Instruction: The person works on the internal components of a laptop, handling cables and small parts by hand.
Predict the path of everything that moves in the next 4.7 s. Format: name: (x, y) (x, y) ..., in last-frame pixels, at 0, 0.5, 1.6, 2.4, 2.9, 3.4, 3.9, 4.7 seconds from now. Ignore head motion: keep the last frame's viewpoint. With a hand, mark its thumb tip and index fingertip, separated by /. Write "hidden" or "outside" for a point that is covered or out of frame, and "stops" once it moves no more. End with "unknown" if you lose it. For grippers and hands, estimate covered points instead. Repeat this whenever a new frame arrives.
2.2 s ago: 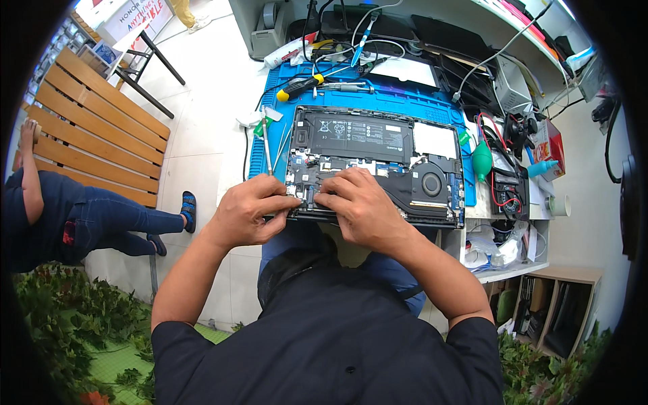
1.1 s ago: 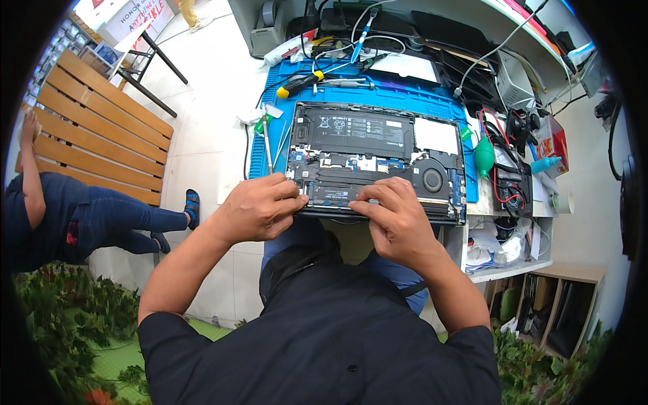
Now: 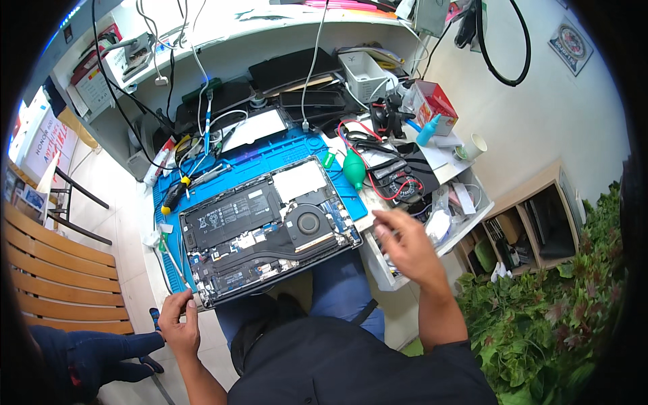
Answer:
open laptop with exposed internals: (267, 231) (267, 231) (258, 232) (265, 230) (262, 229) (256, 222) (257, 221) (261, 231)
left hand: (191, 301)/(189, 290) (195, 293)/(195, 285) (198, 286)/(201, 286) (178, 206)/(173, 221) (169, 211)/(169, 218) (151, 210)/(154, 207) (147, 210)/(152, 205) (173, 215)/(177, 216)
right hand: (384, 227)/(375, 215) (356, 229)/(351, 227) (351, 218)/(357, 225) (323, 166)/(330, 170) (325, 165)/(328, 167) (324, 151)/(326, 155) (324, 147)/(324, 149) (319, 157)/(328, 164)

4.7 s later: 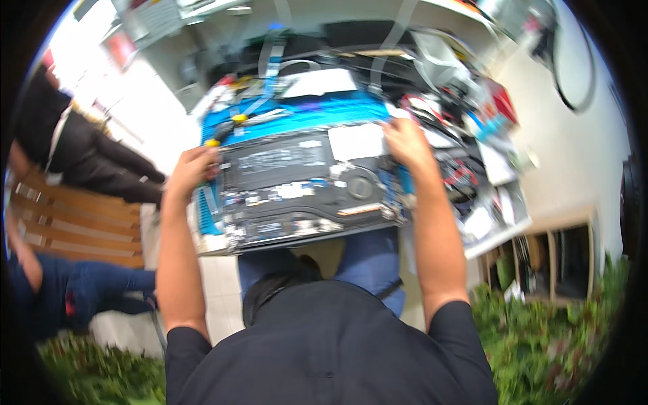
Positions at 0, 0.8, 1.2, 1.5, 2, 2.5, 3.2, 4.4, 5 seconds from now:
metal tweezers and slim white tool: (211, 202) (211, 202) (211, 202) (211, 202) (209, 207) (208, 204) (216, 110) (212, 131) (212, 131)
left hand: (218, 151)/(221, 154) (219, 171)/(211, 169) (224, 197)/(215, 192) (221, 196)/(217, 189) (217, 196)/(204, 179) (212, 196)/(197, 171) (214, 125)/(213, 101) (226, 240)/(220, 228) (243, 203)/(235, 204)
right hand: (381, 125)/(388, 134) (393, 143)/(396, 144) (400, 176)/(402, 173) (407, 184)/(408, 181) (405, 194)/(407, 189) (410, 197)/(405, 195) (409, 215)/(404, 214) (414, 215)/(412, 213) (267, 191)/(266, 187)

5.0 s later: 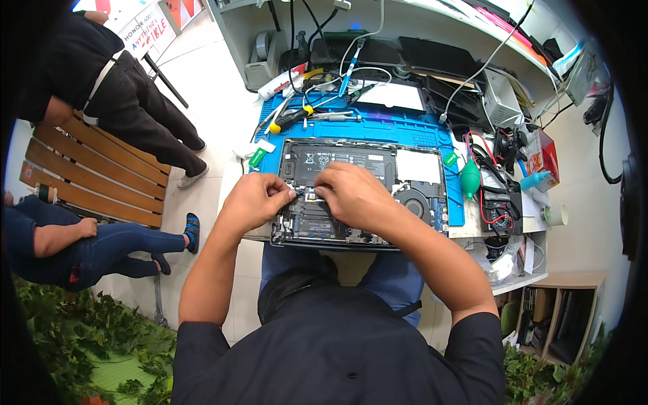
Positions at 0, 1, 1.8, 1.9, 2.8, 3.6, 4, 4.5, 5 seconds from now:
right hand: (323, 190)/(322, 186) (312, 191)/(310, 188) (309, 195)/(310, 191) (309, 196)/(309, 192) (311, 190)/(310, 187) (306, 195)/(309, 191) stops

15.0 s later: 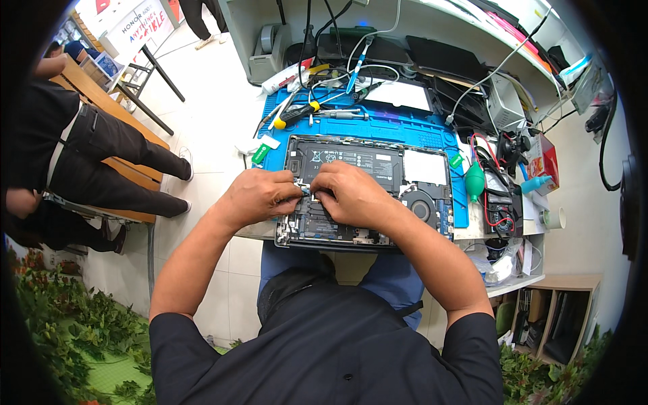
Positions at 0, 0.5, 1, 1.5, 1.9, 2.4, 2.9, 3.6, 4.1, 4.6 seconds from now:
right hand: (323, 194)/(317, 192) (318, 201)/(313, 197) (318, 208)/(314, 200) (314, 208)/(313, 201) (313, 207)/(311, 200) (313, 209)/(313, 201) (315, 211)/(311, 199) (318, 210)/(316, 199) (326, 209)/(316, 200) (319, 210)/(315, 199)

